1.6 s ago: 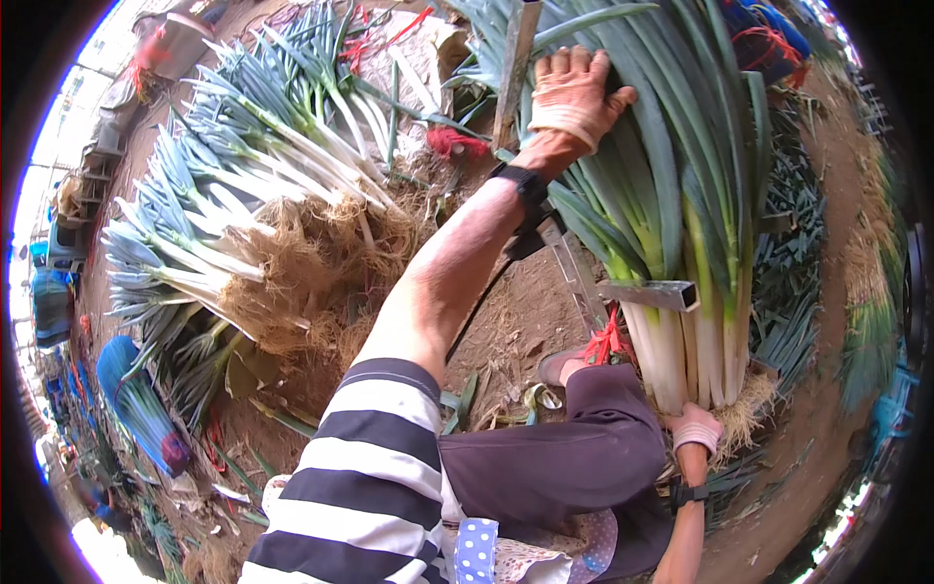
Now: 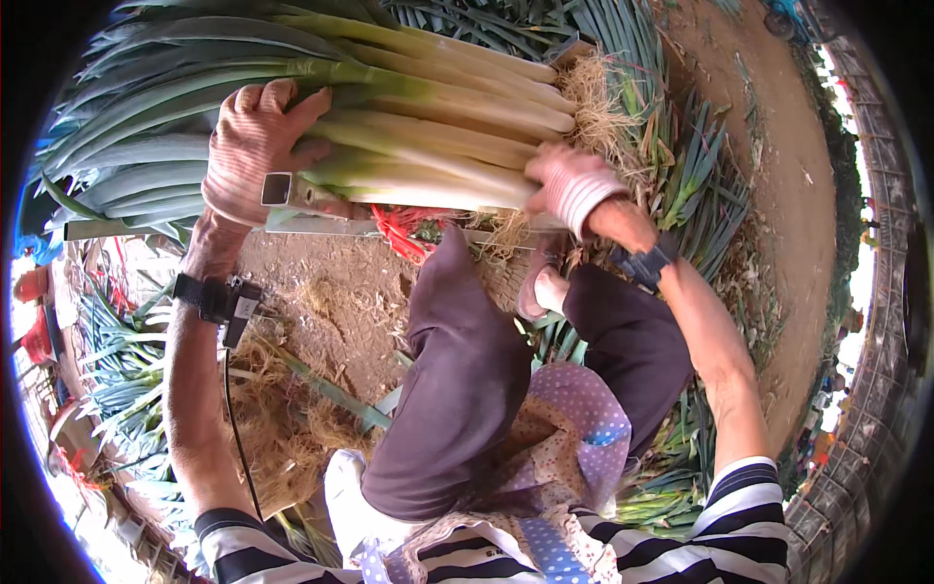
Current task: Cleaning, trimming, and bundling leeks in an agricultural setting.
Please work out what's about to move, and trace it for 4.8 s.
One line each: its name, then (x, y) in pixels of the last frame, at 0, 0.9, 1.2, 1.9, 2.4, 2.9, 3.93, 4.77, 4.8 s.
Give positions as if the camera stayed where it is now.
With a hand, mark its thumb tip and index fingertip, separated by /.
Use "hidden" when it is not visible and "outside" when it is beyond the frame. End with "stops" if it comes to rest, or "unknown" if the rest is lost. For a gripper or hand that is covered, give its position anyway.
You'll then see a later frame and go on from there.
bunch of peeled leeks: (350, 117) (333, 124) (338, 123) (345, 116) (332, 109) (333, 109) (329, 98) (345, 89) (343, 90)
left hand: (313, 142)/(325, 92) (309, 158)/(297, 116) (333, 154)/(317, 130) (317, 142)/(305, 136) (331, 145)/(311, 122) (326, 139)/(310, 125) (314, 135)/(308, 123) (330, 12)/outside (333, 22)/outside
right hand: (535, 202)/(542, 177) (540, 196)/(544, 172) (541, 208)/(544, 182) (533, 177)/(539, 158) (527, 182)/(533, 162) (529, 186)/(534, 171) (513, 135)/(524, 130) (514, 137)/(529, 139) (513, 138)/(529, 140)

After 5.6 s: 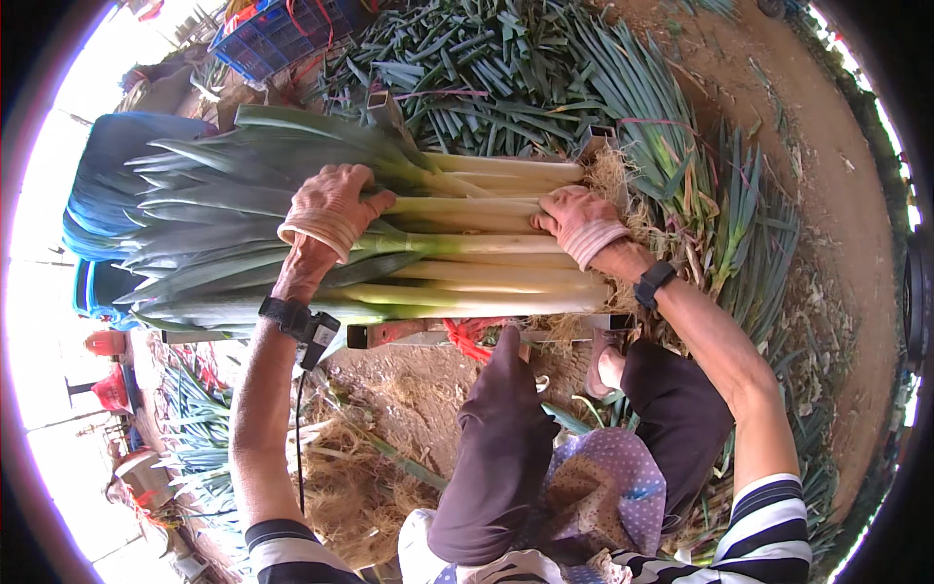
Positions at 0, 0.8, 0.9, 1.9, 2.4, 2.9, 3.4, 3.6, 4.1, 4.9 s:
single leek with long green leaves: (730, 241) (730, 241) (730, 241) (730, 241) (730, 241) (730, 241) (756, 299) (776, 314) (825, 502) (807, 478)
bunch of peeled leeks: (382, 231) (374, 235) (373, 239) (396, 238) (415, 238) stops
left hand: (386, 195)/(365, 179) (356, 145)/(327, 143) (331, 150)/(301, 156) (220, 213)/(236, 185) (238, 165)/(228, 153) (764, 412)/(785, 383) (771, 450)/(793, 423) (769, 381)/(775, 353) (814, 388)/(807, 396) (824, 387)/(812, 385)
right hand: (539, 220)/(552, 211) (543, 219)/(549, 207) (544, 216)/(548, 202) (544, 220)/(545, 210) (726, 348)/(729, 368) (682, 370)/(687, 371) (682, 329)/(680, 336) (679, 362)/(680, 356) (666, 565)/(680, 550) (646, 528)/(654, 520)

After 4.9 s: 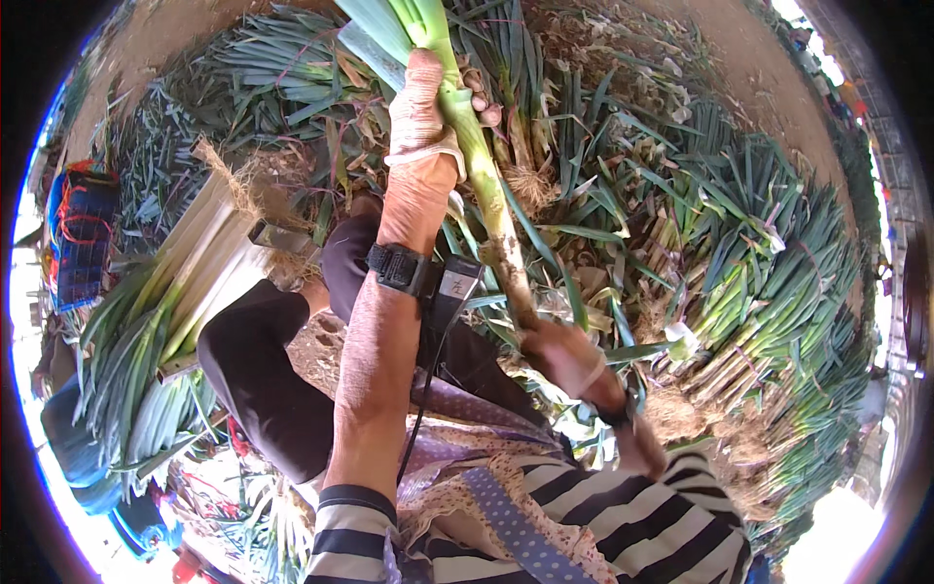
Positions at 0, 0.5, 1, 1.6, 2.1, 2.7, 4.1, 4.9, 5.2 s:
single leek with long green leaves: (470, 139) (469, 144) (448, 133) (453, 120) (412, 133) (419, 122) (423, 130) (390, 170) (405, 192)
left hand: (415, 57)/(451, 68) (443, 85)/(448, 82) (412, 68)/(421, 63) (414, 74)/(399, 70) (314, 90)/(359, 81) (321, 92)/(427, 89) (400, 72)/(418, 82) (255, 97)/(355, 67) (268, 83)/(352, 66)
right hand: (530, 348)/(529, 335) (495, 218)/(519, 166) (544, 331)/(550, 321) (474, 244)/(470, 238) (603, 302)/(602, 289) (475, 181)/(474, 164) (472, 223)/(465, 208) (561, 295)/(570, 271) (496, 323)/(513, 311)

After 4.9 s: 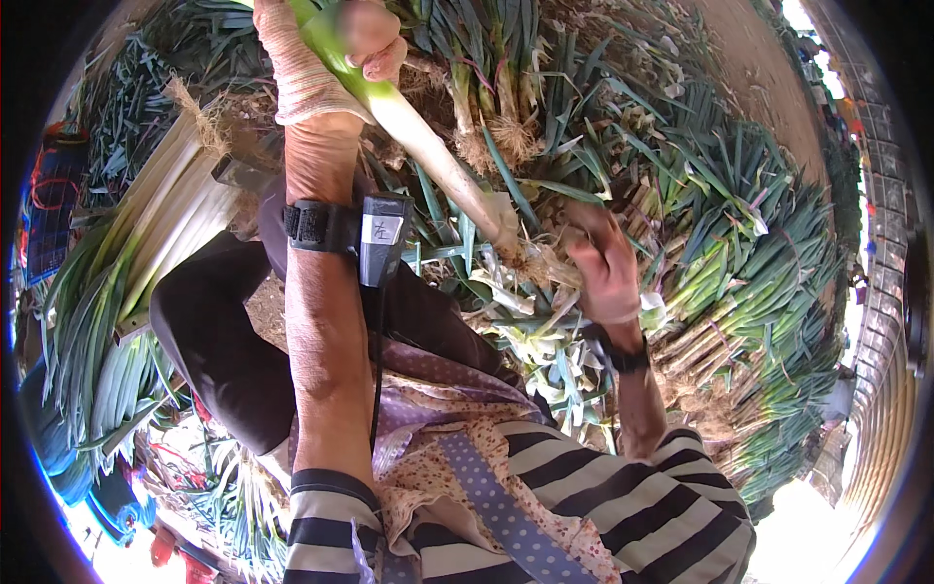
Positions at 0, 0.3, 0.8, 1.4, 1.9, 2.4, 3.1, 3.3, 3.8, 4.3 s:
single leek with long green leaves: (382, 99) (400, 116) (379, 80) (402, 37) (415, 56) (420, 61) (398, 82) (408, 91) (359, 103) (400, 119)
left hand: outside outside (278, 4)/(357, 1) (379, 7)/(387, 2) (400, 43)/(405, 33) (485, 142)/(500, 149) outside/(382, 9) outside/(415, 9) (249, 18)/(320, 8) (261, 20)/(324, 17)
right hand: (555, 247)/(567, 221) (485, 268)/(503, 258) (582, 308)/(613, 277) (507, 244)/(523, 219) (505, 248)/(527, 231) (526, 283)/(509, 267) (478, 233)/(487, 177) (448, 146)/(448, 145) (558, 289)/(556, 279) (573, 330)/(574, 333)

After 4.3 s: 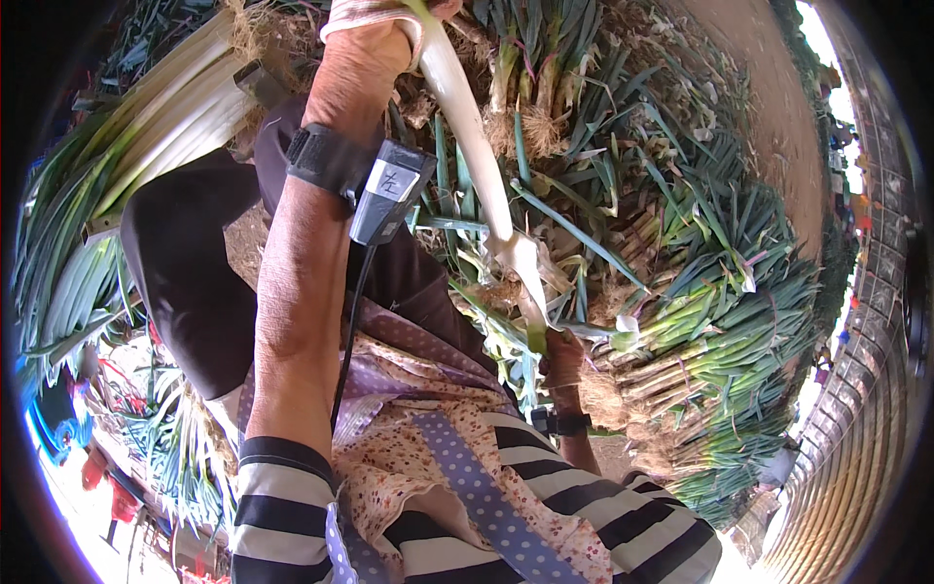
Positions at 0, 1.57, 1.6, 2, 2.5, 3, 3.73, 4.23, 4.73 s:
single leek with long green leaves: (445, 73) (458, 80) (453, 77) (431, 76) (462, 77) (463, 94) (427, 68) stops
right hand: (549, 330)/(550, 334) (525, 239)/(510, 230) (516, 251)/(507, 239) (551, 236)/(545, 216) (534, 180)/(525, 176) (496, 262)/(501, 243) (560, 217)/(516, 200) (508, 258)/(535, 222) (553, 301)/(578, 252)

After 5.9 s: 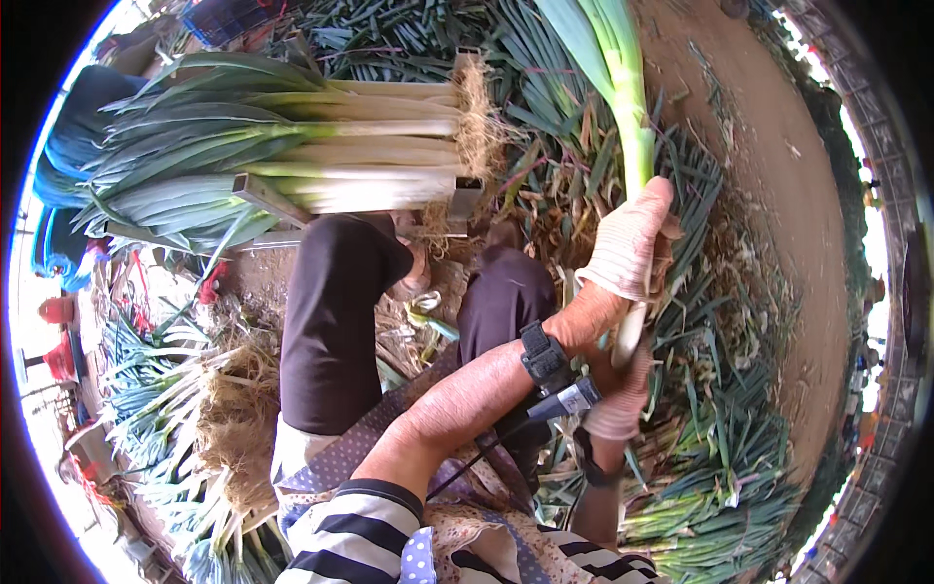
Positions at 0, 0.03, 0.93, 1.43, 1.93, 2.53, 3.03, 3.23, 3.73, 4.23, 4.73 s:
single leek with long green leaves: (638, 168) (626, 156) outside (277, 35) (291, 70) (288, 62) (298, 66) (296, 86) (321, 80) (331, 80) (331, 80)
bunch of peeled leeks: (285, 146) (285, 146) (285, 146) (285, 146) (285, 146) (276, 124) (283, 131) (286, 145) (296, 136) (302, 128) (309, 121)
left hand: (653, 181)/(670, 237) (645, 175)/(662, 229) outside (213, 23)/(219, 29) (271, 89)/(255, 70) (276, 84)/(268, 56) (290, 82)/(259, 92) (282, 96)/(254, 101) (270, 86)/(265, 70) (276, 93)/(268, 67) (291, 151)/(294, 112)
right hand: (602, 355)/(640, 339) (593, 352)/(631, 338) (555, 186)/(572, 158) (446, 75)/(444, 56) (448, 97)/(452, 81) (446, 95)/(439, 71) (452, 97)/(447, 75) (450, 96)/(446, 80) (452, 90)/(446, 82) (443, 111)/(448, 96) (451, 133)/(454, 111)

